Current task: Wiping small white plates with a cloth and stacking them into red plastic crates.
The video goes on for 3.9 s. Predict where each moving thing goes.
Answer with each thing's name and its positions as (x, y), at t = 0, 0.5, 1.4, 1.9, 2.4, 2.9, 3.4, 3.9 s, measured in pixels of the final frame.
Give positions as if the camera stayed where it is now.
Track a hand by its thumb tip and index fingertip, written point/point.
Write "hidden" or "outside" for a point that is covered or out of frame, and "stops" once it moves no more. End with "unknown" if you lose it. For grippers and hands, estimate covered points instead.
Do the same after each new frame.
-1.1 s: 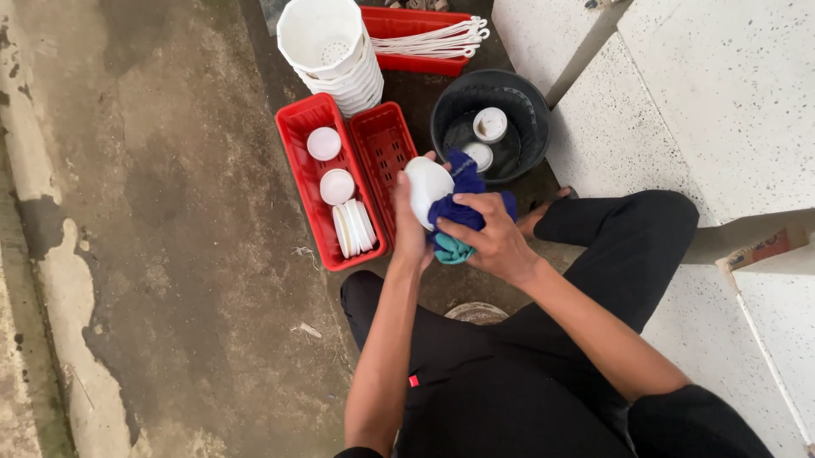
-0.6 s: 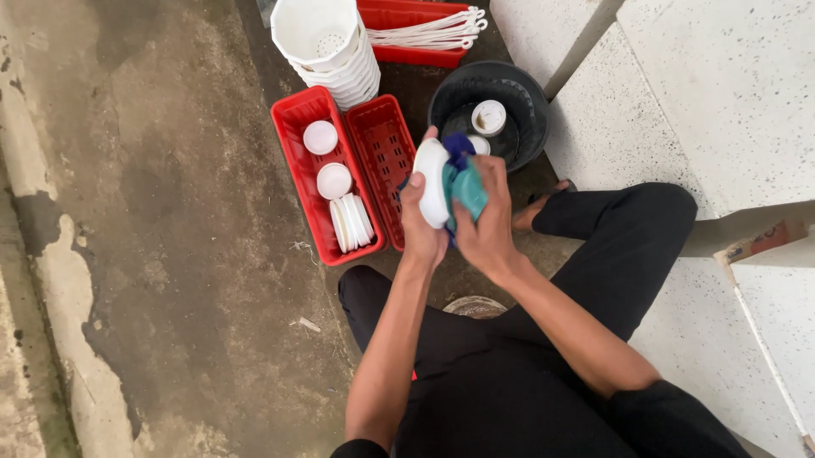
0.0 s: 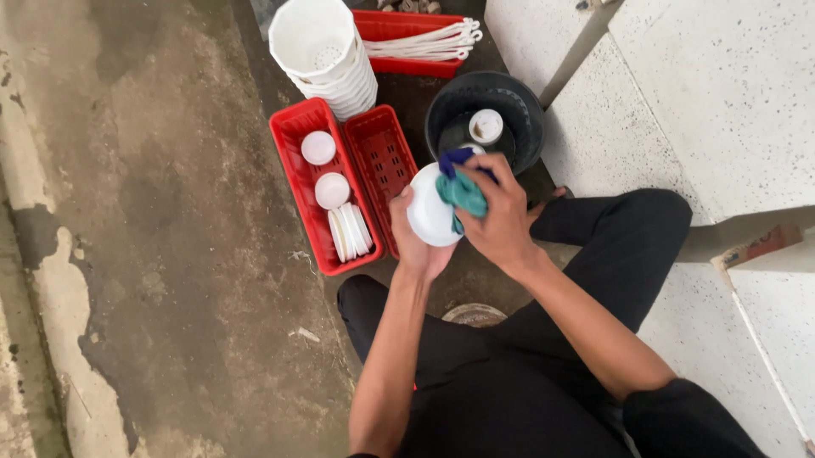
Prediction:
small white plate: (436, 205) (436, 199) (325, 171) (340, 184) (345, 185) (334, 185) stops
blue and teal cloth: (462, 187) (471, 182) (449, 183) (440, 202) (414, 201) (387, 191) (480, 176) (502, 185)
left hand: (408, 190)/(439, 166) (407, 180)/(445, 165) (336, 163)/(299, 162) (365, 187)/(324, 160) (367, 206)/(333, 169) (350, 173)/(323, 151) (449, 135)/(446, 111) (493, 146)/(488, 126)
right hand: (456, 188)/(449, 166) (464, 186)/(459, 156) (452, 182)/(442, 163) (441, 207)/(431, 190) (416, 205)/(406, 188) (387, 191)/(378, 176) (473, 157)/(472, 155) (511, 171)/(506, 174)

